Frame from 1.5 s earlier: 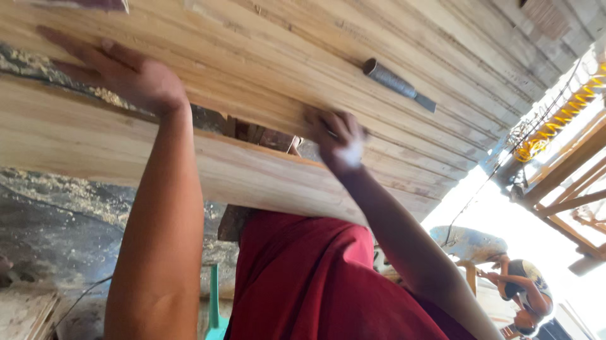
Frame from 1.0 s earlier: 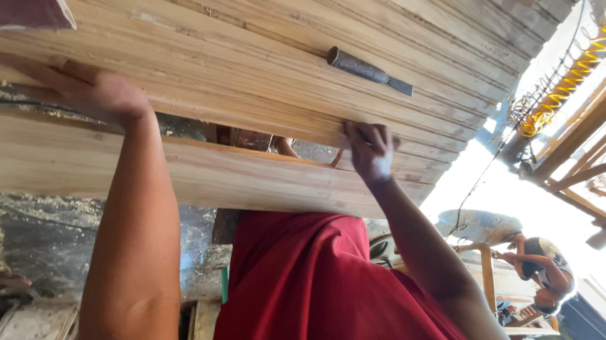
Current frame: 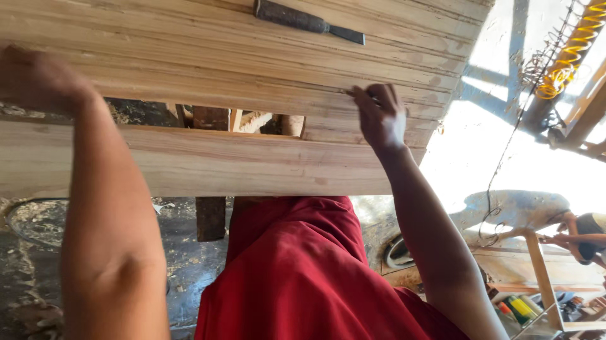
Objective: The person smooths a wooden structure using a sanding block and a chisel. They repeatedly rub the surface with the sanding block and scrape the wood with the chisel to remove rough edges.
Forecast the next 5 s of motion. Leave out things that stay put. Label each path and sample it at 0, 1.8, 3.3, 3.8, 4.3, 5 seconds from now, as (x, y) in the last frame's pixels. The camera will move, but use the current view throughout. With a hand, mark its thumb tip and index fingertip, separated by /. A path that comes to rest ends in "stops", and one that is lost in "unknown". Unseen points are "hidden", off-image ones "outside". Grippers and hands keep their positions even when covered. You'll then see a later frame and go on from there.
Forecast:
dark thin sanding block: (373, 98) (264, 67) (397, 69) (340, 68) (357, 75) (453, 87)
left hand: (22, 43)/outside (127, 25)/(115, 35) unknown
right hand: (357, 94)/(356, 88) (246, 64)/(246, 66) (390, 73)/(391, 71) (335, 67)/(332, 70) (353, 82)/(348, 76) (446, 85)/(451, 88)

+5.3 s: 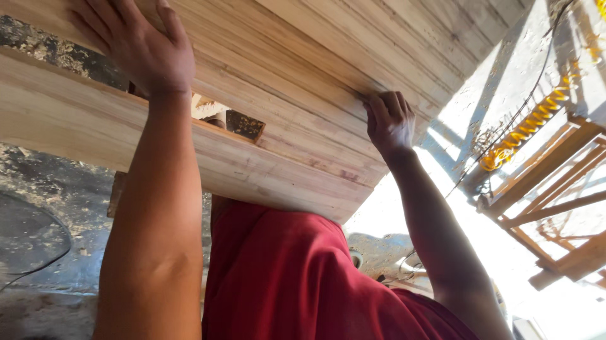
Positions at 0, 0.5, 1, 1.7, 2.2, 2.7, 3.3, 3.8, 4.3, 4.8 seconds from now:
dark thin sanding block: (375, 100) (296, 50) (328, 76) (316, 68) (292, 67) (281, 44) (311, 69) (314, 74) (334, 82) (350, 93)
right hand: (367, 101)/(372, 103) (297, 64)/(290, 56) (316, 78)/(317, 79) (290, 67)/(288, 58) (271, 53)/(265, 44) (260, 42)/(254, 32) (274, 43)/(273, 39) (282, 52)/(279, 51) (316, 73)/(314, 74) (317, 64)/(324, 72)

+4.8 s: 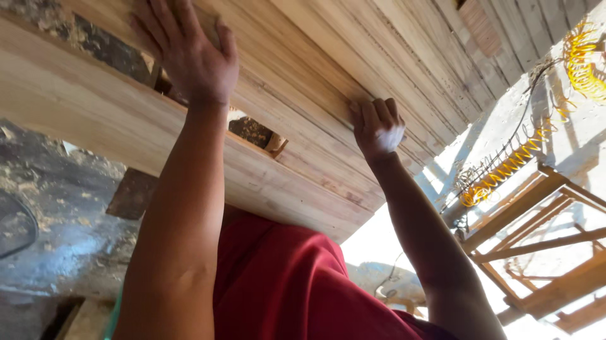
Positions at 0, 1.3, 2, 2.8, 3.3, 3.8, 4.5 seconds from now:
dark thin sanding block: (375, 117) (336, 67) (421, 177) (457, 71) (431, 53) (422, 41) (447, 81)
left hand: (218, 13)/outside (213, 20)/outside outside outside (388, 7)/outside (382, 9)/outside (382, 7)/outside
right hand: (347, 89)/(353, 96) (313, 70)/(317, 62) (440, 157)/(435, 160) (451, 73)/(449, 57) (429, 62)/(428, 43) (424, 47)/(419, 33) (436, 72)/(437, 56)

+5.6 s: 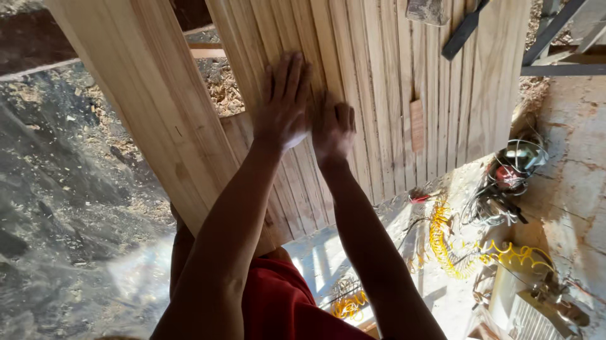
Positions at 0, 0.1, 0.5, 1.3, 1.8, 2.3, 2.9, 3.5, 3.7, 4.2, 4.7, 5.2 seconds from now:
dark thin sanding block: (329, 104) (331, 97) (324, 66) (321, 58) (318, 32) (339, 141) (355, 200) (364, 193) (356, 176) (363, 201) stops
left hand: (303, 94)/(307, 59) (302, 95)/(301, 59) (303, 95)/(296, 55) (301, 91)/(298, 54) (303, 86)/(297, 56) (302, 96)/(295, 57) (307, 106)/(300, 71) (310, 107)/(303, 70) (310, 105)/(303, 71) (308, 107)/(302, 71) stops
right hand: (323, 113)/(331, 99) (327, 106)/(331, 93) (324, 77)/(323, 59) (317, 49)/(319, 31) (313, 27)/(311, 10) (333, 128)/(334, 118) (350, 191)/(350, 182) (360, 193)/(359, 182) (355, 183)/(356, 172) (361, 197)/(363, 187) (356, 189)/(360, 180) (356, 192)/(359, 184)

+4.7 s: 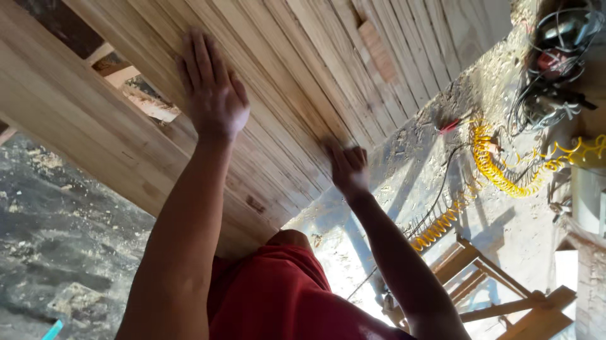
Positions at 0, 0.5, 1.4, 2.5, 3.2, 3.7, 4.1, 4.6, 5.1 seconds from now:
dark thin sanding block: (338, 151) (338, 153) (324, 150) (337, 176) (326, 162) (328, 162) (335, 170) (341, 165) (330, 157)
left hand: (232, 65)/(205, 27) (232, 68)/(205, 30) (230, 66)/(203, 28) (232, 58)/(207, 29) (274, 114)/(243, 86) (273, 116)/(244, 88) (274, 114)/(245, 86) (274, 113)/(246, 84) (269, 113)/(240, 83)
right hand: (326, 138)/(326, 127) (327, 142)/(325, 132) (322, 143)/(315, 130) (336, 174)/(331, 166) (330, 167)/(324, 161) (328, 162)/(321, 151) (332, 164)/(325, 155) (330, 156)/(324, 148) (321, 151)/(316, 142)

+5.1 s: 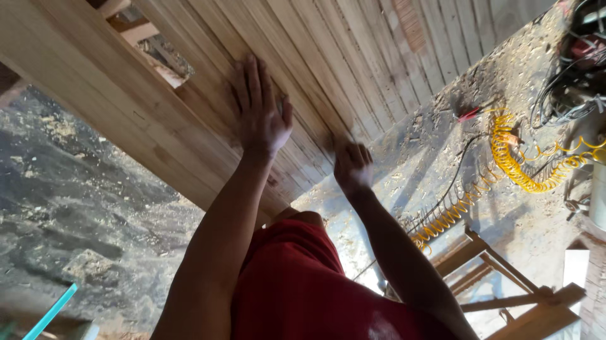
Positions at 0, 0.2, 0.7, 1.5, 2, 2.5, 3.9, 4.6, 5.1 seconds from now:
dark thin sanding block: (345, 147) (307, 94) (311, 109) (327, 189) (357, 220) (314, 195) (284, 151) (270, 175) (257, 145)
left hand: (286, 98)/(260, 65) (282, 101)/(261, 67) (279, 106)/(259, 73) (279, 100)/(259, 68) (280, 102)/(263, 71) (247, 143)/(225, 114) (238, 150)/(213, 122) (236, 147)/(215, 119) (230, 148)/(211, 120)
right hand: (336, 141)/(331, 131) (308, 103)/(302, 91) (311, 116)/(307, 105) (321, 182)/(317, 173) (352, 213)/(349, 205) (309, 191)/(303, 179) (284, 152)/(275, 140) (275, 180)/(272, 175) (257, 153)/(256, 146)

